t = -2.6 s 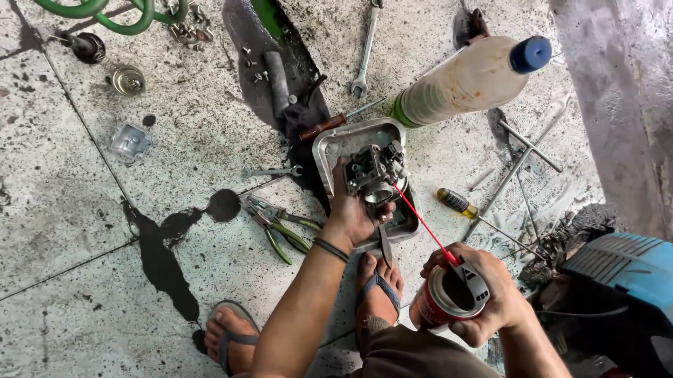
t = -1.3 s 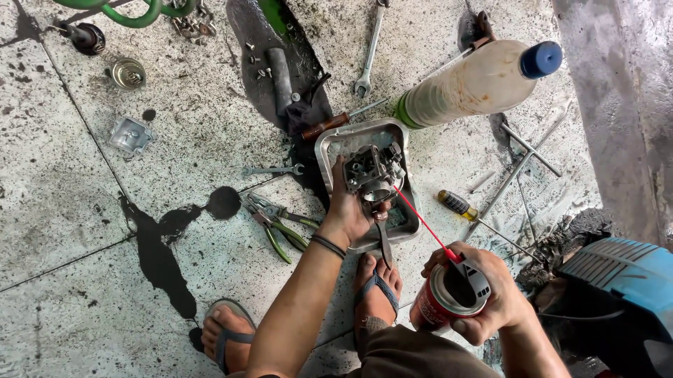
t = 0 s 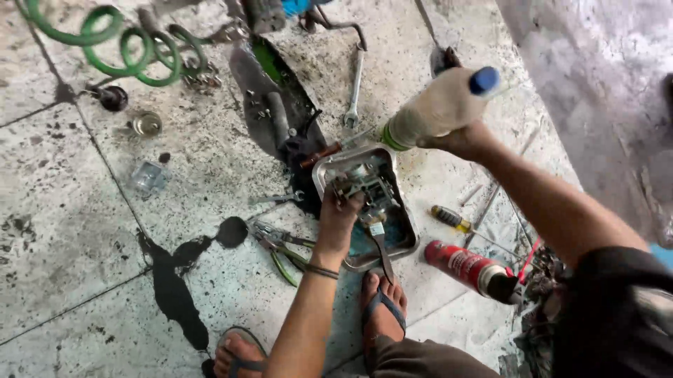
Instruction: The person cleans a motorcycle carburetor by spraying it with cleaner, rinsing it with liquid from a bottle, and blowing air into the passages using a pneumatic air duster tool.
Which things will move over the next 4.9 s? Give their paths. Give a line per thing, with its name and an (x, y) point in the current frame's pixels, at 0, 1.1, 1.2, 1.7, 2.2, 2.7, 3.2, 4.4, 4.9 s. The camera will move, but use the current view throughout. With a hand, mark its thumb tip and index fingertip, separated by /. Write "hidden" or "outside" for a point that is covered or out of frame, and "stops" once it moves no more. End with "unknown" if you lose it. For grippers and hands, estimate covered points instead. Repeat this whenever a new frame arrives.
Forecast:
metal carburetor: (365, 192) (362, 179) (362, 179) (368, 184) (375, 192) (375, 197) (373, 204) (380, 200) (374, 189)
plastic bottle with blue cap: (440, 107) (486, 200) (485, 198) (490, 209) (492, 209) (496, 201) (490, 216) (493, 219) (504, 215)
left hand: (365, 189)/(354, 174) (376, 192)/(337, 169) (376, 193)/(337, 171) (373, 191)/(345, 171) (391, 214)/(370, 166) (389, 221)/(359, 171) (338, 184)/(339, 170) (367, 191)/(358, 174) (374, 207)/(368, 173)
right hand: (409, 141)/(438, 90) (517, 237)/(488, 166) (514, 231)/(487, 165) (514, 242)/(492, 177) (529, 241)/(503, 174) (532, 233)/(509, 167) (524, 254)/(504, 182) (539, 253)/(507, 189) (551, 240)/(525, 180)

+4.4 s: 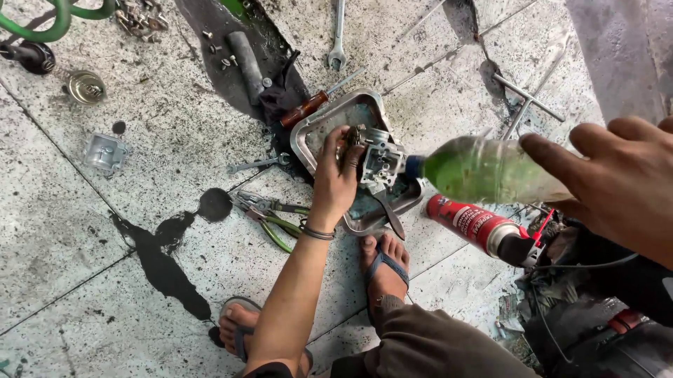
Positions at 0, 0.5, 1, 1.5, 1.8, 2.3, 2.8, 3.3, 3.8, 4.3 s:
metal carburetor: (374, 159) (366, 149) (390, 169) (377, 149) (374, 137) (376, 132) (381, 133) (378, 129) (375, 126) (373, 123)
plastic bottle with blue cap: (505, 171) (518, 164) (555, 143) (534, 168) (527, 176) (520, 182) (521, 196) (513, 193) stops
left hand: (358, 150)/(347, 129) (367, 170)/(358, 132) (396, 208)/(403, 167) (340, 148)/(337, 128) (340, 141)/(343, 134) (346, 141)/(346, 126) (348, 144)/(337, 138) (345, 144)/(337, 133) (343, 141)/(336, 133) (341, 139)/(340, 132)
right hand: (558, 211)/(526, 138) (573, 194)/(549, 125) (631, 117)/(573, 91) (591, 203)/(573, 130) (569, 223)/(560, 146) (547, 227)/(551, 154) (544, 240)/(552, 172) (536, 238)/(546, 170) (525, 239)/(538, 169) (531, 236)/(539, 167)

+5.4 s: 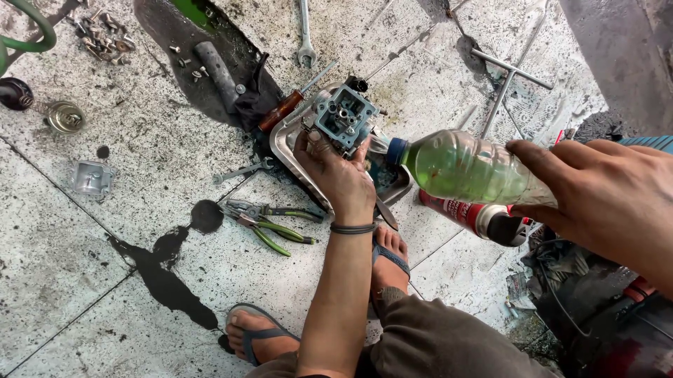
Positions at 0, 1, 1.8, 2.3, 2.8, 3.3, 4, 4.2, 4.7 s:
metal carburetor: (343, 117) (338, 155) (372, 156) (376, 148) (379, 153) (350, 155) (333, 183) (330, 173) (397, 144)
plastic bottle with blue cap: (486, 171) (516, 187) (529, 163) (529, 157) (522, 157) (532, 159) (512, 173) (514, 179) (555, 37)
left hand: (311, 136)/(312, 130) (328, 144)/(323, 118) (363, 170)/(357, 131) (397, 184)/(403, 150) (398, 174)/(377, 132) (316, 139)/(336, 114) (327, 167)/(341, 135) (313, 145)/(336, 128) (396, 140)/(384, 110)
right hand: (515, 214)/(513, 141) (565, 237)/(546, 146) (581, 209)/(566, 129) (592, 194)/(559, 111) (581, 194)/(552, 115) (580, 197)/(570, 122) (579, 189)/(538, 136) (563, 215)/(536, 144) (532, 87)/(595, 26)

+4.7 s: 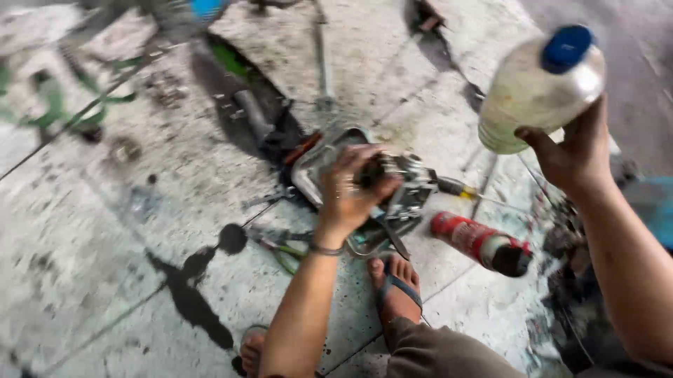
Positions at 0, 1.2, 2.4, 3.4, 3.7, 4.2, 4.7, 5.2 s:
metal carburetor: (397, 181) (319, 232) outside outside outside outside outside outside
plastic bottle with blue cap: (538, 92) (498, 125) stops
blue air blow gun with green coiled hose: (207, 6) outside outside outside outside outside outside outside
left hand: (397, 177)/(387, 151) (332, 268)/(341, 212) outside outside outside outside outside outside
right hand: (523, 134)/(573, 84) outside outside outside outside outside outside outside

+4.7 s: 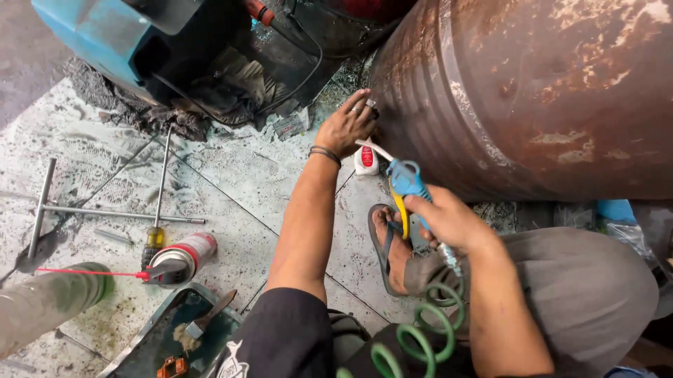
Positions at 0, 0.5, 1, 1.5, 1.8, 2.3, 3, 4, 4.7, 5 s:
metal carburetor: (369, 109) (361, 101) (336, 94) (341, 99) (350, 112) (346, 111) (353, 109) (352, 121) (340, 109) (338, 104)
blue air blow gun with green coiled hose: (408, 184) (399, 172) (399, 167) (392, 165) (387, 168) (382, 164) (393, 153) (391, 159) (391, 155) (382, 157)
left hand: (369, 126)/(368, 122) (358, 135)/(355, 114) (337, 103)/(319, 93) (345, 113)/(329, 100) (351, 135)/(341, 115) (342, 141)/(341, 117) (342, 132)/(353, 129) (339, 139)/(348, 139) (339, 129)/(340, 123) (329, 120)/(329, 116)
right hand: (406, 196)/(406, 208) (394, 188)/(396, 208) (392, 182)/(393, 203) (384, 180)/(386, 197) (380, 180)/(381, 200) (376, 180)/(380, 196) (385, 169)/(387, 186) (391, 172)/(395, 188) (388, 169)/(391, 184) (378, 174)/(383, 189)

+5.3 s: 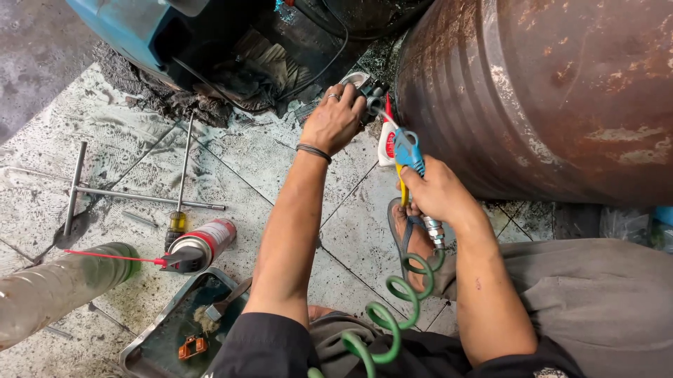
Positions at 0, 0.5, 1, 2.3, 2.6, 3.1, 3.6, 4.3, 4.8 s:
metal carburetor: (366, 94) (362, 100) (358, 103) (368, 177) (376, 181) (354, 194) (357, 195) (338, 173) (364, 143)
blue air blow gun with green coiled hose: (408, 152) (411, 151) (409, 147) (443, 164) (449, 163) (437, 161) (438, 161) (459, 172) (423, 196)
left hand: (356, 115)/(355, 109) (359, 128)/(349, 104) (353, 135)/(346, 107) (362, 185)/(346, 139) (359, 197)/(352, 143) (326, 215)/(327, 157) (322, 206)/(335, 161) (321, 190)/(310, 154) (355, 152)/(354, 119)
right hand: (403, 172)/(408, 186) (400, 169)/(405, 185) (404, 167)/(407, 180) (436, 171)/(425, 182) (442, 170)/(431, 183) (427, 173)/(425, 186) (433, 168)/(425, 178) (440, 181)/(425, 179) (416, 215)/(418, 230)

